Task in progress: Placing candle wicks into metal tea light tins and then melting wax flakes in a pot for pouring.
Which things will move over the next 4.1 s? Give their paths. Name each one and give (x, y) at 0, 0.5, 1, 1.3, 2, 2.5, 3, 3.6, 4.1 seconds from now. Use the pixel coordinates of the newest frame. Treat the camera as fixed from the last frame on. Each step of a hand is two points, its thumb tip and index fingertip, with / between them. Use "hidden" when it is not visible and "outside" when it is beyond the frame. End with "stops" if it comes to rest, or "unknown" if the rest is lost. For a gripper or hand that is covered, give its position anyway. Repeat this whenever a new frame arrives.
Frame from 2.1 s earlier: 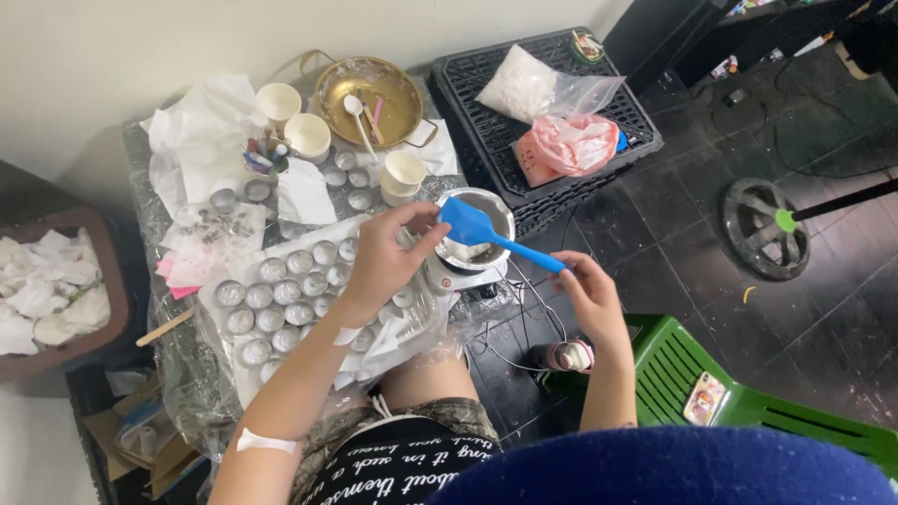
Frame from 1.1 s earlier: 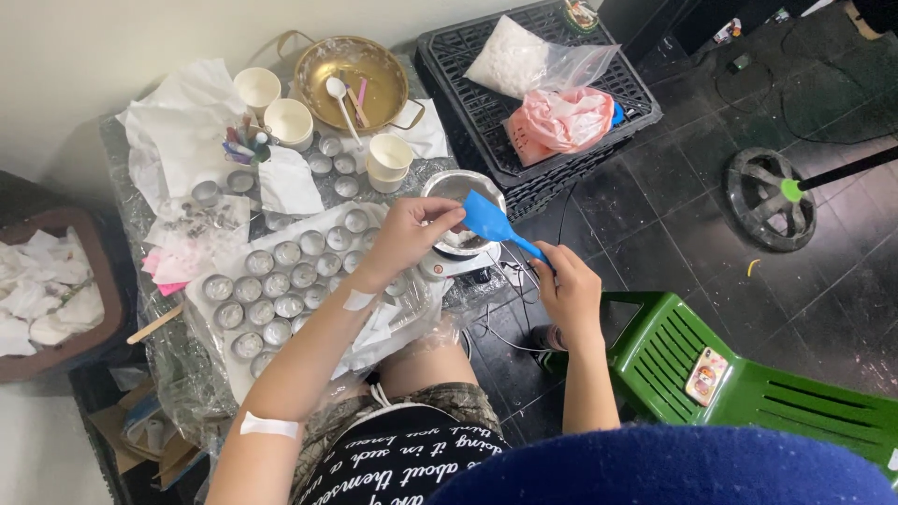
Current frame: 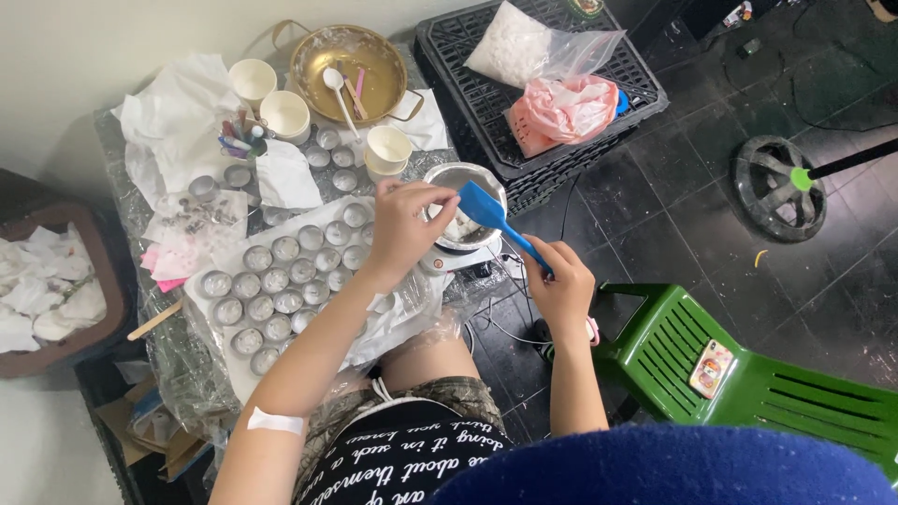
blue silicone spatula: (504, 226) (490, 228) (498, 226) (491, 230) (483, 232) (480, 235) (487, 234) (508, 228) (507, 229)
left hand: (457, 202)/(453, 201) (449, 187)/(446, 186) (454, 194)/(464, 194) (450, 199)/(463, 200) (465, 217)/(466, 216) (457, 207)/(467, 216) (448, 182)/(457, 208) (459, 196)/(462, 188) (459, 206)/(455, 203)
right hand: (523, 251)/(526, 236) (500, 261)/(506, 246) (523, 251)/(526, 234) (514, 258)/(514, 244) (506, 257)/(509, 242) (502, 262)/(505, 246) (507, 262)/(512, 247) (526, 258)/(533, 244) (524, 259)/(531, 245)

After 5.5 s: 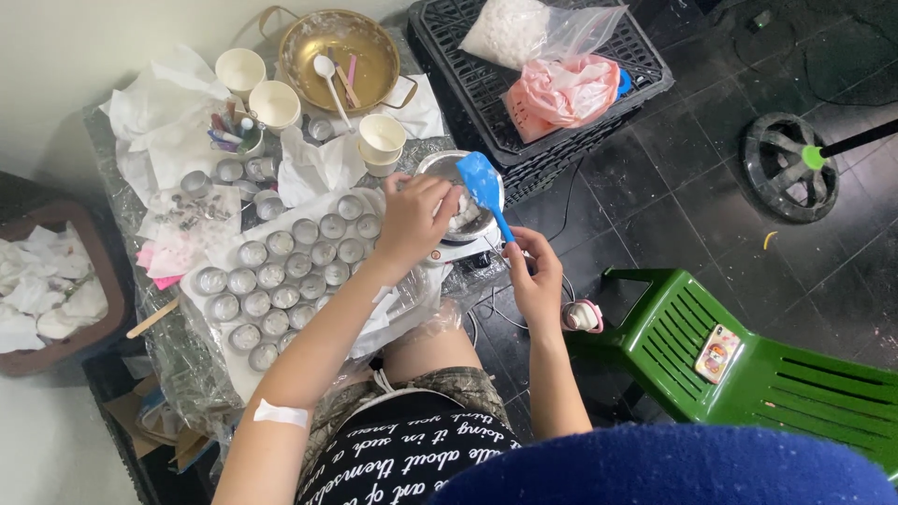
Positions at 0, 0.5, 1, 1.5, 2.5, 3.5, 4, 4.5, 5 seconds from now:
left hand: (459, 192)/(450, 208) (469, 200)/(466, 202) (459, 204)/(458, 203) (469, 196)/(462, 198) (462, 199)/(463, 196) (458, 184)/(458, 175) (454, 177)/(450, 164) (457, 181)/(454, 172) (451, 178)/(459, 162)
right hand: (509, 246)/(508, 231) (505, 246)/(509, 232) (511, 244)/(517, 230) (504, 244)/(509, 230) (502, 240)/(506, 228) (521, 237)/(498, 237) (505, 245)/(487, 239) stops

